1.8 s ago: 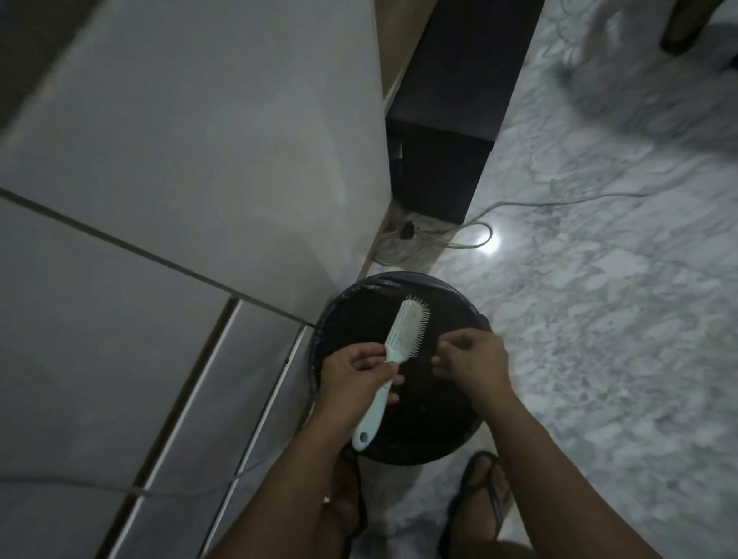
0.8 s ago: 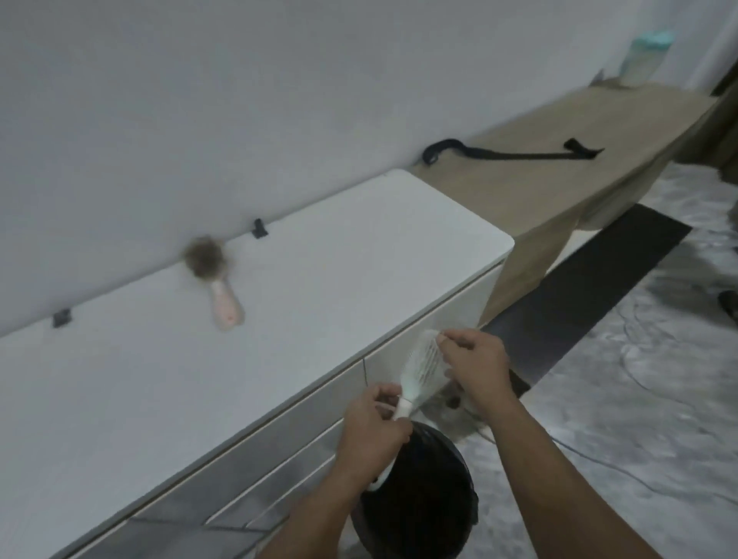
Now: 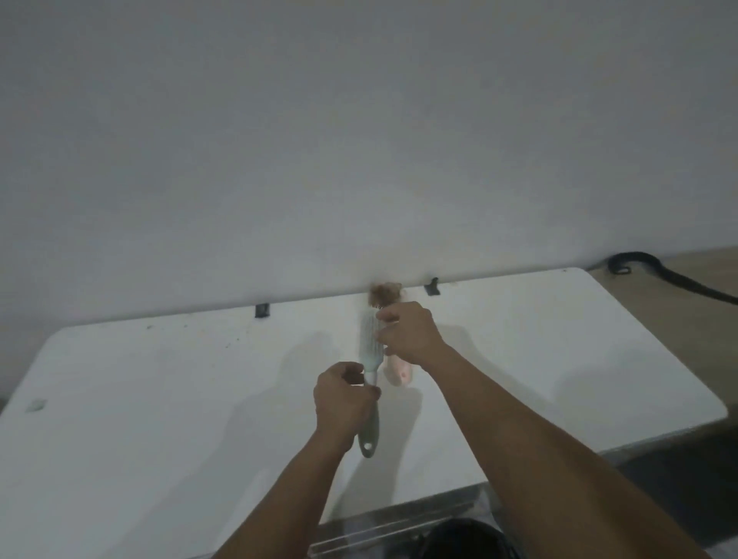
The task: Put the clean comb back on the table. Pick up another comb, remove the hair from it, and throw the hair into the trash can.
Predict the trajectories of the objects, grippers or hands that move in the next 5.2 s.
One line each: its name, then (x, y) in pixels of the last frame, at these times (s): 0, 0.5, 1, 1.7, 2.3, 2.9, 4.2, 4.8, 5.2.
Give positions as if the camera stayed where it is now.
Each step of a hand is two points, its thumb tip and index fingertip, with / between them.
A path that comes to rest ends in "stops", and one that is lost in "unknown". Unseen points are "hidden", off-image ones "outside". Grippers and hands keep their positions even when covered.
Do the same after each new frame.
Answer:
mint green hairbrush: (370, 378) (327, 349) (325, 339) (325, 338) (325, 338) (325, 338) hidden hidden hidden
pink hairbrush: (395, 360) (395, 360) (395, 360) (395, 360) (403, 342) (469, 378) outside outside outside
clump of brown hair: (385, 294) (385, 294) (385, 294) (385, 294) (403, 303) (489, 331) outside outside outside
left hand: (375, 390)/(365, 371) (334, 358)/(327, 350) (332, 344)/(326, 337) (385, 348)/(375, 346) (401, 371)/(399, 368) (467, 403)/(462, 399) outside outside outside
right hand: (383, 336)/(377, 320) (343, 320)/(334, 308) (338, 307)/(324, 304) (401, 322)/(405, 316) (398, 325)/(400, 324) (479, 350)/(479, 347) outside outside outside

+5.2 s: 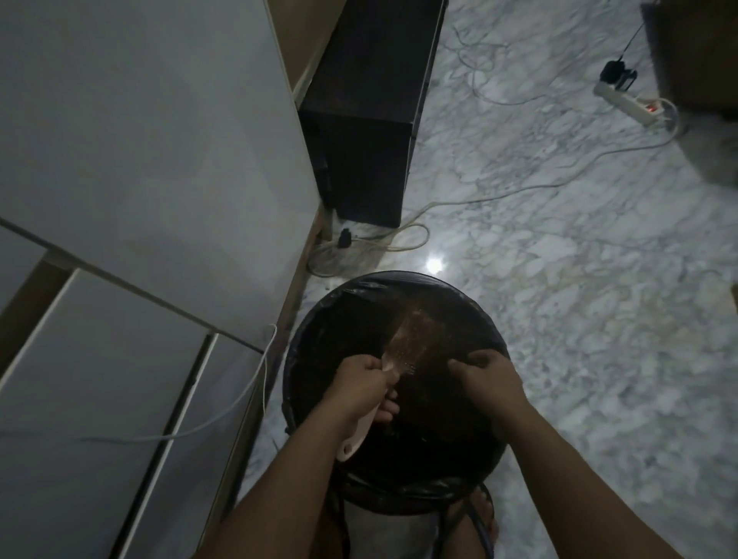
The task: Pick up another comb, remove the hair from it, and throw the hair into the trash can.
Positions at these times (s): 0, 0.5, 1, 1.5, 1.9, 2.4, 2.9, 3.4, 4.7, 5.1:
pink hairbrush: (385, 378) (392, 384) (367, 361) (366, 351) (320, 321) (366, 335) (309, 313) (353, 320) (354, 325) (320, 307)
clump of brown hair: (419, 335) (428, 347) (404, 321) (405, 314) (361, 282) (416, 298) (354, 265) (409, 282) (420, 291) (369, 265)
left hand: (396, 371)/(396, 372) (411, 372)/(412, 379) (397, 329)/(383, 370) (404, 317)/(394, 352) (349, 293)/(343, 330) (404, 310)/(392, 341) (341, 274)/(342, 316) (400, 297)/(385, 327) (403, 302)/(381, 335) (356, 272)/(348, 311)
right hand: (450, 359)/(466, 352) (453, 344)/(443, 331) (434, 341)/(445, 328) (423, 340)/(426, 326) (482, 337)/(480, 345) (418, 352)/(454, 274) (439, 355)/(421, 378) (437, 362)/(416, 289) (416, 347)/(399, 337) (412, 326)/(418, 361)

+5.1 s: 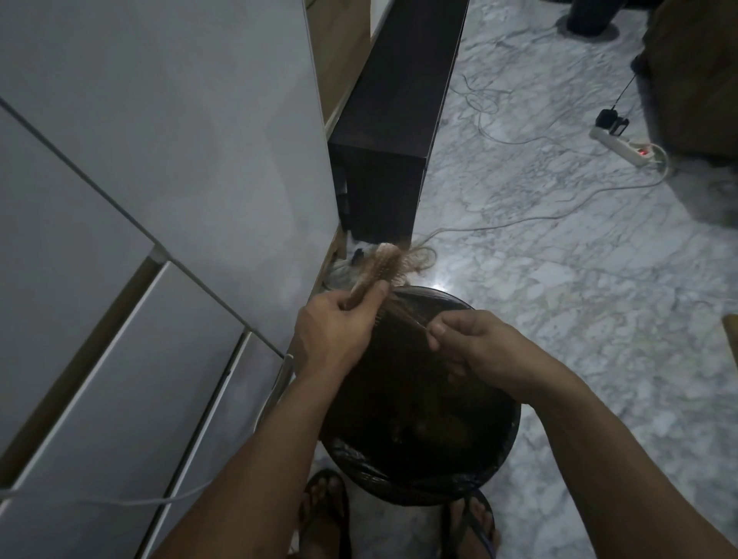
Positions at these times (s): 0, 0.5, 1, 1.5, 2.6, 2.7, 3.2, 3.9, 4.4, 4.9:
pink hairbrush: (352, 305) (319, 293) (385, 313) (356, 307) (376, 312) (381, 316) (336, 301) (367, 317) (370, 319) (358, 311)
clump of brown hair: (394, 272) (349, 259) (438, 288) (401, 276) (432, 283) (439, 289) (389, 296) (421, 318) (421, 322) (414, 333)
left hand: (383, 277)/(373, 312) (339, 262)/(340, 301) (423, 294)/(409, 315) (387, 277)/(380, 320) (412, 287)/(400, 317) (420, 292)/(403, 321) (360, 269)/(352, 313) (397, 296)/(380, 326) (405, 303)/(389, 329) (382, 290)/(372, 303)
right hand: (429, 324)/(434, 352) (454, 356)/(465, 381) (427, 339)/(415, 301) (426, 330)/(430, 356) (416, 345)/(421, 294) (418, 340)/(415, 295) (447, 366)/(449, 386) (436, 338)/(427, 357) (436, 365)/(423, 313) (441, 337)/(436, 353)

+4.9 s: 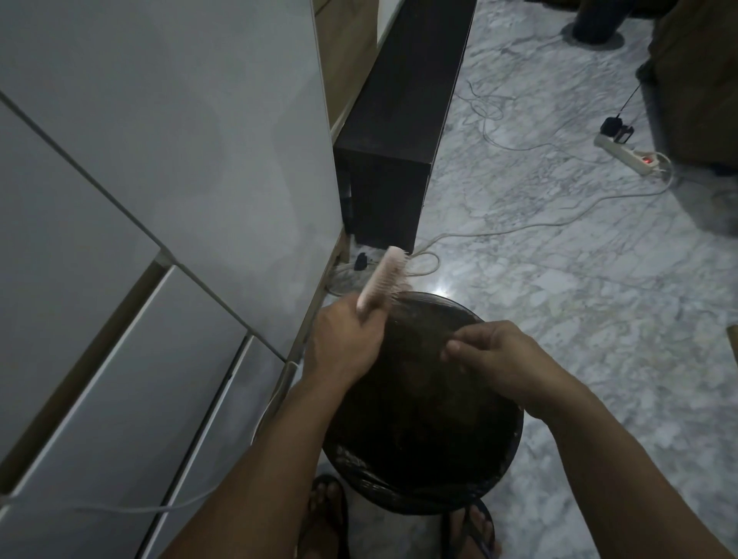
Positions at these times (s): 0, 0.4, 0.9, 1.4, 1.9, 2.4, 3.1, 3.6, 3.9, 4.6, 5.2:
pink hairbrush: (361, 317) (363, 318) (388, 327) (374, 316) (390, 330) (391, 330) (359, 307) (388, 324) (355, 308) (351, 309) (403, 334)
clump of brown hair: (417, 340) (426, 352) (425, 344) (427, 369) (431, 356) (437, 359) (424, 342) (430, 358) (407, 340) (426, 379) (422, 400)
left hand: (386, 296)/(375, 309) (393, 299)/(382, 306) (403, 334)/(406, 333) (386, 298)/(395, 304) (415, 318)/(414, 322) (427, 326)/(414, 324) (383, 287)/(369, 281) (420, 313)/(414, 310) (377, 286)/(364, 287) (368, 291)/(363, 297) (404, 329)/(431, 329)
right hand: (444, 344)/(439, 361) (450, 366)/(443, 359) (438, 336)/(425, 336) (448, 341)/(442, 353) (439, 339)/(432, 334) (437, 332)/(430, 342) (453, 357)/(447, 367) (429, 343)/(416, 336) (417, 343)/(422, 369) (461, 394)/(465, 410) (429, 323)/(417, 312)

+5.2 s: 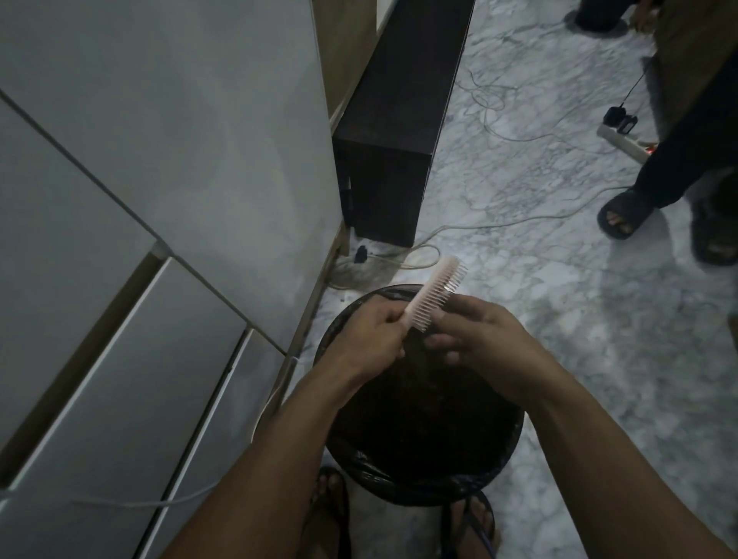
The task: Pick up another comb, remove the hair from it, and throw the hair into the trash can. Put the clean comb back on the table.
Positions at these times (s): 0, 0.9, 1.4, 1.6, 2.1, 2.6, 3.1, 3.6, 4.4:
pink hairbrush: (405, 326) (401, 331) (388, 322) (386, 328) (387, 378) (377, 177) hidden hidden hidden
left hand: (406, 321)/(432, 321) (406, 324)/(413, 324) (390, 313)/(395, 305) (391, 316)/(396, 314) (394, 371)/(399, 354) (398, 232)/(384, 168) unknown
right hand: (431, 314)/(418, 304) (434, 331)/(434, 320) (439, 332)/(433, 338) (437, 345)/(445, 317) (431, 305)/(428, 298) (415, 21)/(429, 33) unknown

